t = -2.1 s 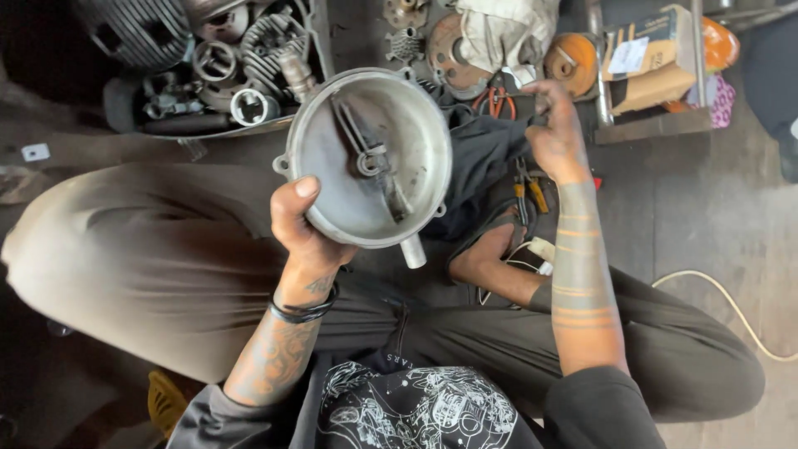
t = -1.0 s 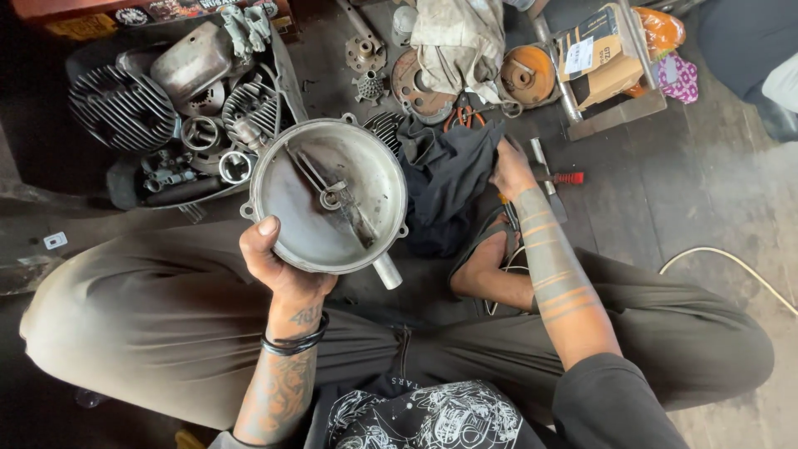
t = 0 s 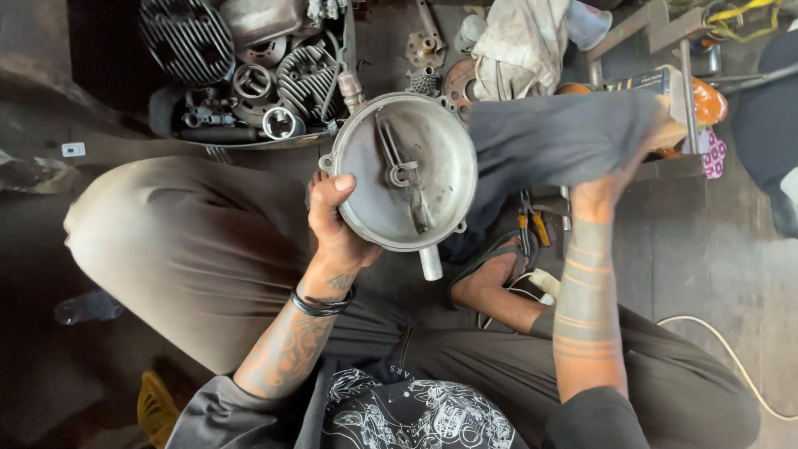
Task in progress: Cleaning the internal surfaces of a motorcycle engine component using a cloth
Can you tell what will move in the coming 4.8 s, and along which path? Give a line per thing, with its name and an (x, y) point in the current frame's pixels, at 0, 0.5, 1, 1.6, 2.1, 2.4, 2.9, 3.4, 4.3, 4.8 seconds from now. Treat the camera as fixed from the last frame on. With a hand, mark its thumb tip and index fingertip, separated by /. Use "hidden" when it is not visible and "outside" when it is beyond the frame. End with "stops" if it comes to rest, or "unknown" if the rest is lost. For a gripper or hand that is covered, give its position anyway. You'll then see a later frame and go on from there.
round silver engine cover: (403, 172) (414, 192) (432, 207) (423, 204) (428, 194) (422, 198) (426, 195) (435, 200) (452, 216) (448, 219)
dark grey cloth: (549, 143) (469, 212) (458, 204) (454, 209) (443, 209) (450, 216) (442, 216) (450, 214) (469, 212) (462, 211)
left hand: (346, 173)/(361, 138) (388, 249)/(368, 120) (435, 281)/(415, 153) (403, 259)/(388, 169) (414, 242)/(390, 145) (404, 235)/(397, 161) (416, 245)/(389, 148) (424, 250)/(413, 144) (446, 244)/(451, 161) (443, 243)/(450, 167)
right hand: (552, 137)/(555, 81) (452, 261)/(478, 134) (422, 216)/(465, 145) (443, 211)/(459, 147) (426, 212)/(456, 149) (439, 200)/(446, 146) (425, 218)/(449, 170) (446, 192)/(450, 158) (459, 204)/(456, 163) (459, 182)/(466, 171)

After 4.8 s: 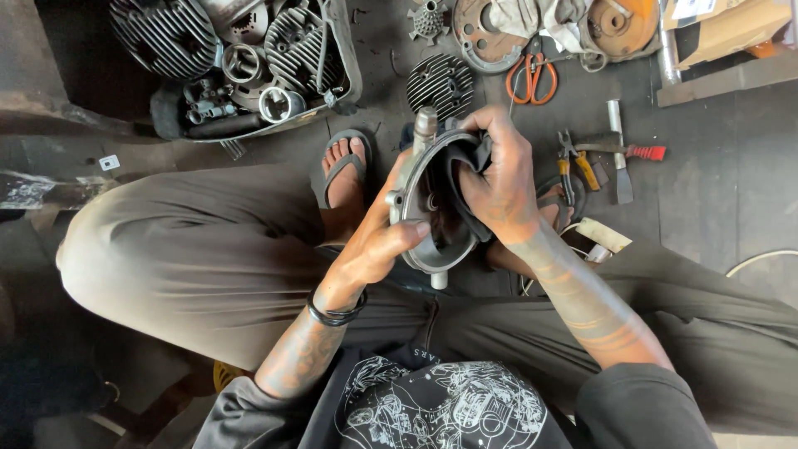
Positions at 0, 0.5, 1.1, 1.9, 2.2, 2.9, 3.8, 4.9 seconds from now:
round silver engine cover: (439, 200) (419, 206) (431, 207) (437, 204) (441, 197) (397, 207) (401, 201) (377, 208)
dark grey cloth: (465, 181) (462, 188) (461, 185) (469, 180) (432, 142) (505, 173) (430, 173) (447, 170)
left hand: (433, 231)/(437, 136) (418, 222)/(425, 130) (423, 245)/(432, 140) (447, 244)/(426, 142) (447, 252)/(437, 142) (354, 248)/(361, 130) (393, 212)/(380, 111) (353, 257)/(388, 126)
right hand: (459, 146)/(463, 133) (449, 170)/(444, 137) (456, 158)/(454, 140) (465, 181)/(455, 120) (447, 167)/(455, 122) (514, 180)/(495, 156) (424, 194)/(406, 170) (450, 198)/(434, 151)

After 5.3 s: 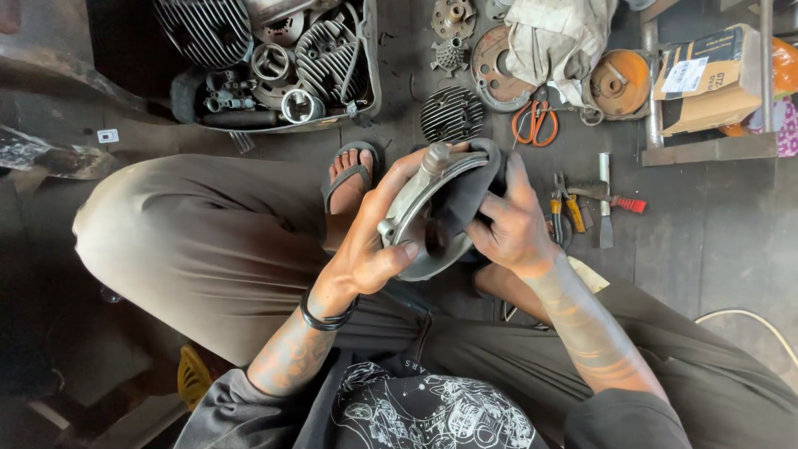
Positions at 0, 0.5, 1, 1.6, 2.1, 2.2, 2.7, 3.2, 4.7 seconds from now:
left hand: (430, 251)/(447, 141) (418, 239)/(448, 141) (419, 217)/(427, 139) (448, 232)/(445, 132) (437, 226)/(431, 135) (437, 241)/(441, 139) (442, 233)/(433, 137) (434, 244)/(443, 144) (432, 244)/(442, 144)
right hand: (453, 207)/(452, 190) (447, 194)/(460, 186) (438, 198)/(445, 187) (444, 203)/(450, 190) (443, 196)/(451, 190) (447, 193)/(456, 192) (442, 202)/(450, 190) (446, 192)/(453, 181) (448, 194)/(452, 182)

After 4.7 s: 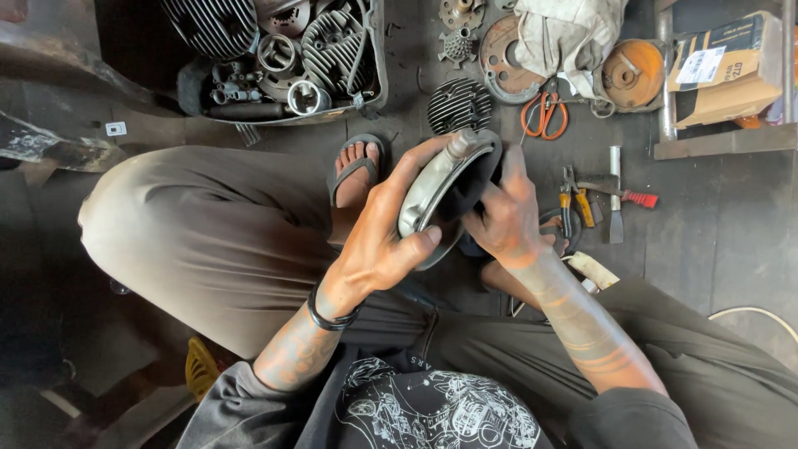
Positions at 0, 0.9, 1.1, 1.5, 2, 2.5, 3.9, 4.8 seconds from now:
round silver engine cover: (445, 197) (449, 252) (445, 254) (451, 192) (453, 182) (458, 202) (453, 214) (441, 209)
dark grey cloth: (474, 181) (637, 185) (665, 216) (474, 213) (457, 186) (478, 209) (487, 212) (475, 207)
left hand: (442, 234)/(453, 133) (375, 293)/(440, 176) (366, 284)/(435, 171) (410, 226)/(423, 130) (428, 215)/(443, 124) (424, 254)/(472, 121) (473, 229)/(468, 121) (451, 211)/(455, 120)
right hand: (456, 186)/(461, 174) (624, 231)/(720, 169) (676, 261)/(749, 231) (487, 256)/(471, 221) (448, 207)/(447, 173) (477, 220)/(467, 176) (460, 230)/(459, 211) (464, 206)/(457, 180)

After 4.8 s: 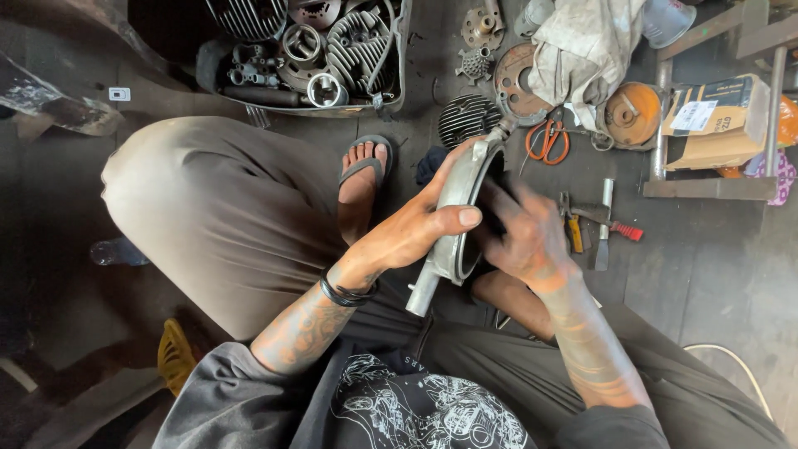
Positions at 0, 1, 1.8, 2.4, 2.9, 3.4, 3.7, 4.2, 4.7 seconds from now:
round silver engine cover: (466, 210) (471, 215) (480, 213) (468, 203) (473, 206) (477, 217) (493, 228) (481, 249) (499, 230)
dark grey cloth: (490, 215) (497, 222) (437, 172) (431, 167) (494, 226) (498, 225) (561, 224) (572, 262) (494, 239)
left hand: (482, 211)/(487, 127) (495, 217)/(493, 135) (516, 235)/(498, 135) (500, 218)/(481, 129) (508, 215)/(488, 128) (500, 232)/(500, 146) (456, 250)/(525, 153) (408, 261)/(470, 228) (461, 247)/(529, 162)
right hand: (479, 212)/(476, 186) (481, 239)/(477, 218) (485, 219)/(488, 226) (483, 210)/(485, 224) (483, 211)/(484, 204) (485, 227)/(494, 215) (536, 242)/(560, 235) (575, 278)/(565, 255) (505, 252)/(493, 223)

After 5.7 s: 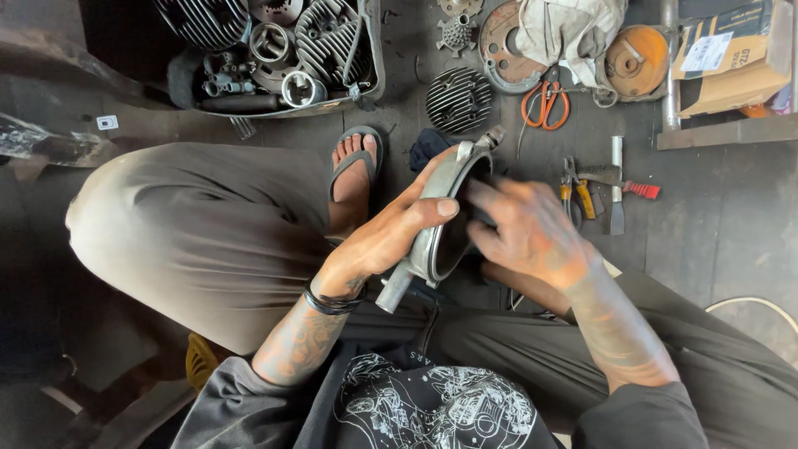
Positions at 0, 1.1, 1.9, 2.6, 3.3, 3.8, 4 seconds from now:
round silver engine cover: (449, 212) (456, 203) (458, 204) (451, 201) (423, 168) (426, 181) (407, 183)
dark grey cloth: (471, 212) (479, 201) (512, 201) (468, 208) (452, 182) (431, 229) (473, 183)
left hand: (460, 199)/(465, 130) (438, 269)/(465, 121) (425, 261)/(460, 117) (443, 237)/(472, 130) (402, 173)/(405, 104) (392, 226)/(421, 106) (381, 249)/(400, 110)
right hand: (474, 224)/(466, 190) (475, 217)/(473, 175) (506, 208)/(500, 192) (463, 200)/(459, 193) (471, 198)/(458, 193) (440, 264)/(424, 238) (462, 232)/(454, 188)

